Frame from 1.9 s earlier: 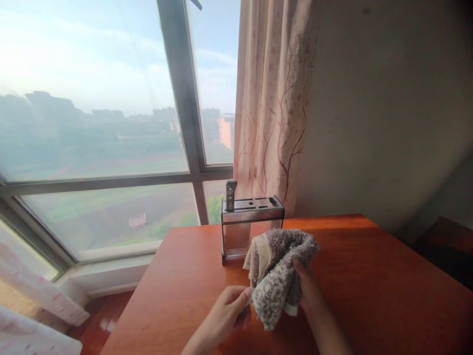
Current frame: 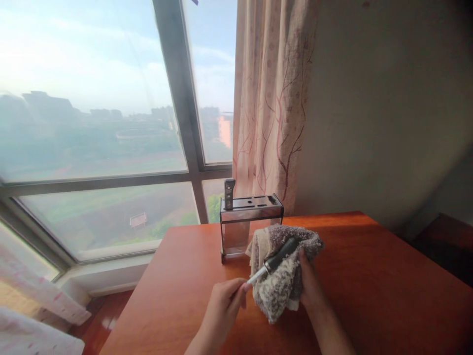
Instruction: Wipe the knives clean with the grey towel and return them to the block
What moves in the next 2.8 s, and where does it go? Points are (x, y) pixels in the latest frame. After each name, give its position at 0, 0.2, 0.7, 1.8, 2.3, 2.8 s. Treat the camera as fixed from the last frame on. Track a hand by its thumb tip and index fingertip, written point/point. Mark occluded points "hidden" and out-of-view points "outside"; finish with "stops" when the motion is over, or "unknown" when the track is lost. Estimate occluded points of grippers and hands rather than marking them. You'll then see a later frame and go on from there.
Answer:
grey fluffy towel: (282, 271) (282, 270) hidden (279, 280) (282, 279) (284, 279)
left hand: (248, 285)/(251, 302) (247, 281)/(250, 299) (250, 284)/(251, 288) (248, 283)/(242, 300) (251, 289)/(245, 295) (249, 289)/(246, 305)

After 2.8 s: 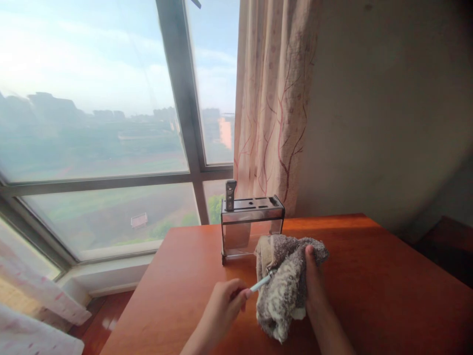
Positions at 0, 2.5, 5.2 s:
grey fluffy towel: (286, 282) (267, 288) (280, 282)
black-handled honing steel: (261, 283) (262, 274) (273, 267)
right hand: (306, 247)/(293, 247) (278, 262)/(276, 255) (295, 253)/(282, 249)

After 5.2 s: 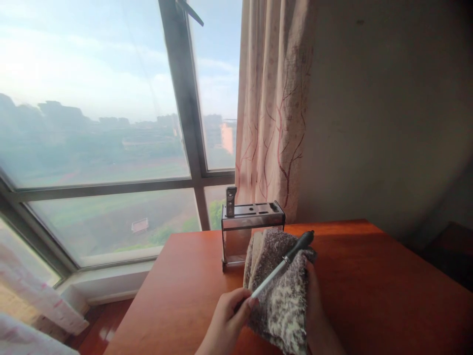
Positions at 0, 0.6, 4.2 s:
grey fluffy towel: (281, 291) (270, 297) (263, 318)
black-handled honing steel: (274, 274) (266, 265) (260, 258)
left hand: (257, 300)/(255, 316) (255, 295)/(255, 298) (264, 230)/(263, 231)
right hand: (296, 260)/(283, 256) (286, 267)/(269, 268) (263, 280)/(257, 274)

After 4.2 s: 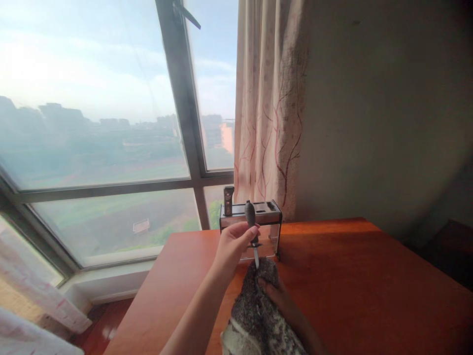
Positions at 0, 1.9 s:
left hand: (260, 228)/(260, 229) (256, 233)/(249, 228)

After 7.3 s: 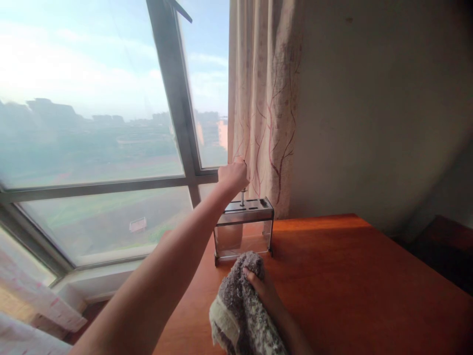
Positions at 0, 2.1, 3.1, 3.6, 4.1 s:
left hand: (249, 182)/(241, 166) (234, 272)/(234, 262) (219, 349)/(232, 350) unknown
right hand: (244, 267)/(241, 266) (264, 256)/(252, 264) (274, 338)/(277, 305) (276, 348)/(279, 307) (288, 341)/(287, 343)

